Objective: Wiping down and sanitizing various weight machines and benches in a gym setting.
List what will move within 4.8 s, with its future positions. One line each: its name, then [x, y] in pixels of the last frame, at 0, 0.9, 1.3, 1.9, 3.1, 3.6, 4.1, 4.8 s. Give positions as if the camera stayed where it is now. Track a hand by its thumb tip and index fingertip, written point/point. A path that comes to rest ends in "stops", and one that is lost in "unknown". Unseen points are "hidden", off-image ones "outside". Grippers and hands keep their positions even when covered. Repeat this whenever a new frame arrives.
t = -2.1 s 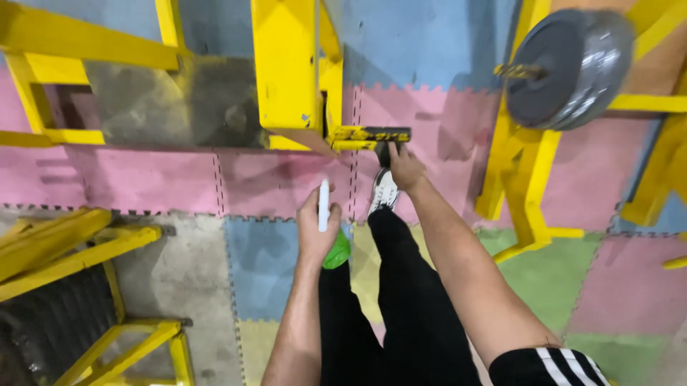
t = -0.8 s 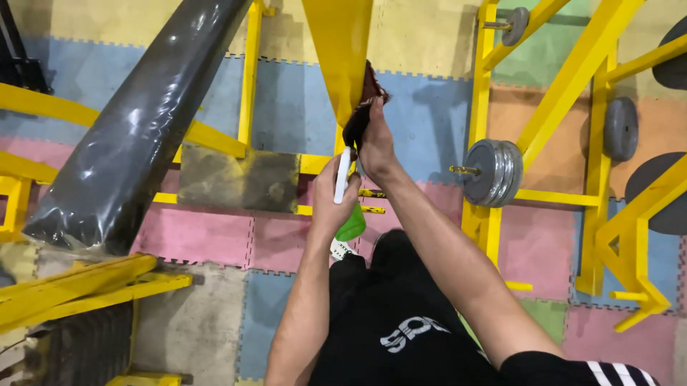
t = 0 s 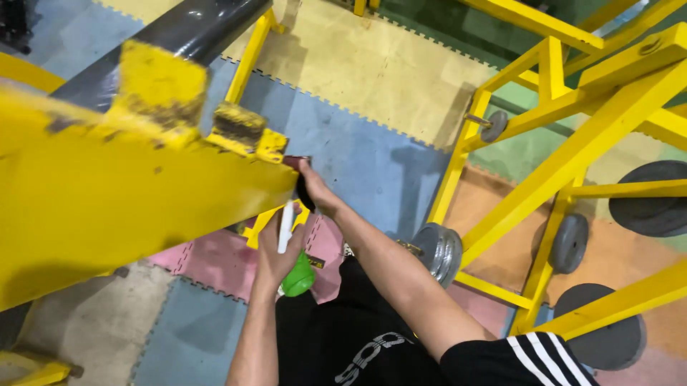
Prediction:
green spray bottle with white nozzle: [286, 249] [282, 275] [318, 220] [355, 109] outside outside outside outside
dark maroon and black cleaning cloth: [299, 180] [296, 183] [304, 178] [361, 70] outside outside outside outside
left hand: [300, 226]/[294, 207] [291, 252]/[283, 230] [326, 203]/[319, 192] [362, 94]/[353, 83] outside outside outside outside
right hand: [300, 160]/[281, 161] [305, 174]/[285, 170] [298, 155]/[290, 165] [362, 46]/[346, 59] outside outside outside outside

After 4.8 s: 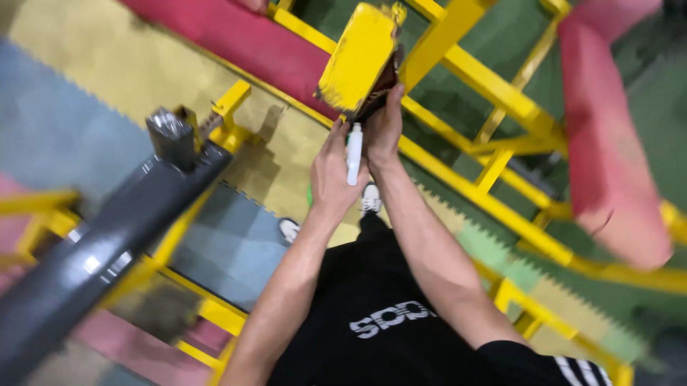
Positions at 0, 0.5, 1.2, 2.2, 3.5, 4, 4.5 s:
green spray bottle with white nozzle: [352, 176] [380, 163] [388, 154] [402, 150] [363, 174] [326, 171] [294, 164]
dark maroon and black cleaning cloth: [381, 91] [386, 76] outside hidden hidden [359, 123] [343, 111]
left hand: [357, 156]/[343, 121] [379, 147]/[358, 111] [386, 135]/[370, 107] [400, 130]/[385, 103] [362, 159]/[349, 139] [327, 158]/[320, 140] [297, 155]/[295, 137]
right hand: [402, 87]/[380, 58] [409, 57]/[394, 37] [426, 3]/outside [389, 47]/[385, 47] [384, 63]/[365, 62] [363, 131]/[362, 123] [336, 124]/[350, 100]

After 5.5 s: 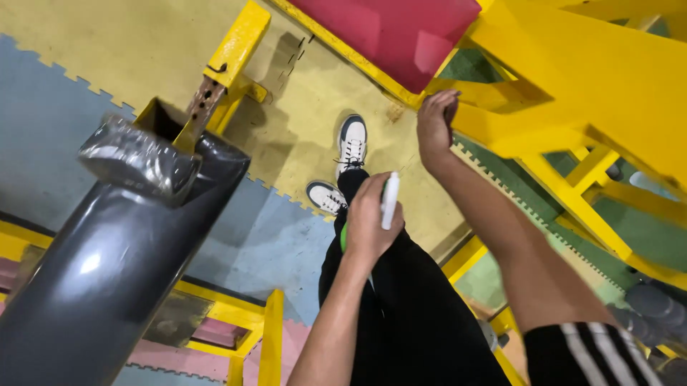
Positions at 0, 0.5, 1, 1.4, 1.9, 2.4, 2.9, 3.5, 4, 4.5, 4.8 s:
green spray bottle with white nozzle: [386, 219] [365, 160] [313, 133] [301, 99] [334, 60] [345, 30] [372, 41] [314, 4] [292, 86] [285, 122] [285, 130]
dark maroon and black cleaning cloth: [442, 105] [395, 108] [316, 66] [377, 95] [408, 25] [410, 67] [445, 11] [263, 53] [246, 52] [246, 52] [284, 76]
left hand: [394, 205]/[389, 172] [370, 142]/[367, 123] [326, 114]/[321, 97] [315, 77]/[310, 56] [349, 40]/[350, 15] [361, 13]/outside [383, 28]/[387, 1] outside [296, 68]/[290, 55] [287, 107]/[276, 97] [285, 114]/[276, 106]
right hand: [435, 112]/[443, 93] [397, 120]/[398, 97] [321, 57]/[319, 33] [378, 89]/[373, 65] outside [389, 46]/[423, 28] outside [363, 65]/[346, 47] [315, 76]/[304, 60] [283, 114]/[269, 97] [283, 109]/[271, 90]

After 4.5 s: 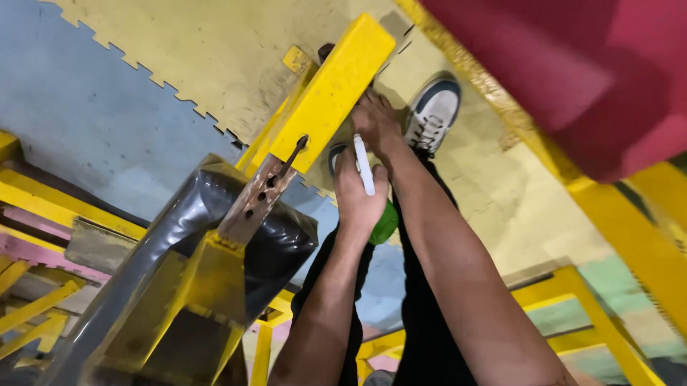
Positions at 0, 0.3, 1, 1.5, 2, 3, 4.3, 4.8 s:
green spray bottle with white nozzle: [369, 189] [365, 194] [449, 218] [455, 169] [489, 145] hidden hidden outside
dark maroon and black cleaning cloth: [327, 54] [374, 84] outside outside outside outside hidden hidden
left hand: [377, 168]/[363, 147] [370, 171]/[358, 153] [472, 182]/[457, 137] [477, 126]/[454, 78] [520, 82]/[484, 23] unknown
right hand: [360, 134]/[346, 104] [360, 119]/[350, 89] [583, 125]/[621, 82] outside [539, 29]/outside outside unknown

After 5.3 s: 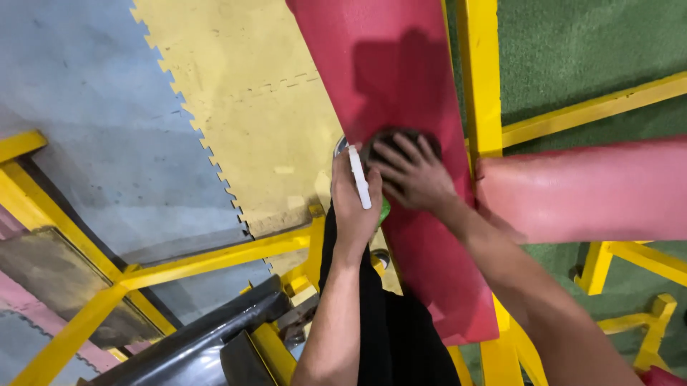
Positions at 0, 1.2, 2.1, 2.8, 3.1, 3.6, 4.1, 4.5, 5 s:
green spray bottle with white nozzle: [364, 195] [434, 209] [501, 214] [551, 229] [572, 218] [683, 187] outside outside outside
dark maroon and black cleaning cloth: [399, 161] [437, 205] [529, 213] [582, 184] outside [668, 179] [656, 176] [643, 180] outside
left hand: [373, 171]/[356, 145] [454, 190]/[453, 155] [520, 208]/[536, 173] [570, 223]/[589, 189] [594, 209]/[611, 177] outside outside outside outside
right hand: [387, 188]/[373, 164] [423, 229]/[432, 193] [506, 234]/[514, 206] [551, 200]/[563, 166] [630, 183]/[678, 144] [612, 175]/[649, 139] [603, 172]/[637, 139] [596, 175]/[627, 143] outside

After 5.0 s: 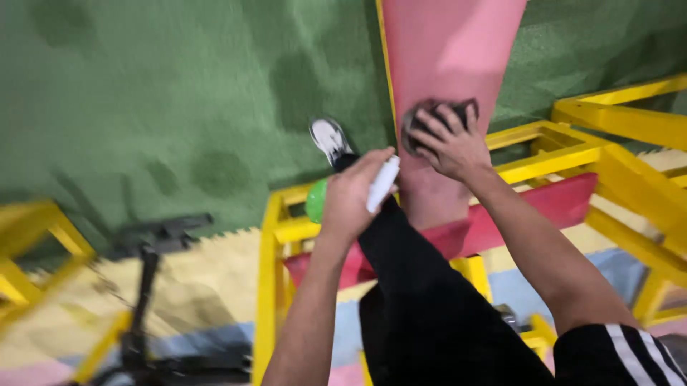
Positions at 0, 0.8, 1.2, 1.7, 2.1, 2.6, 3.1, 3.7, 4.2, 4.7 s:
green spray bottle with white nozzle: [375, 196] [408, 81] [423, 83] [422, 81] [421, 88] [437, 137] [447, 165] [440, 171] [431, 104] outside
dark maroon and black cleaning cloth: [438, 129] [445, 78] [428, 84] [416, 75] [448, 71] [462, 154] [464, 192] [461, 200] [444, 171] [475, 44]
left hand: [396, 187]/[389, 152] [424, 73]/[436, 32] [437, 81]/[455, 44] [428, 91]/[473, 66] [427, 94]/[465, 81] [443, 140]/[466, 130] [459, 169]/[470, 158] [448, 174]/[463, 163] [441, 114]/[460, 103] outside
right hand: [422, 153]/[413, 132] [402, 96]/[421, 64] [389, 101]/[403, 73] [375, 92]/[393, 61] [409, 71]/[452, 44] [467, 134]/[461, 134] [462, 178]/[460, 175] [459, 190]/[468, 191] [427, 163]/[448, 165] [466, 36]/[469, 26]

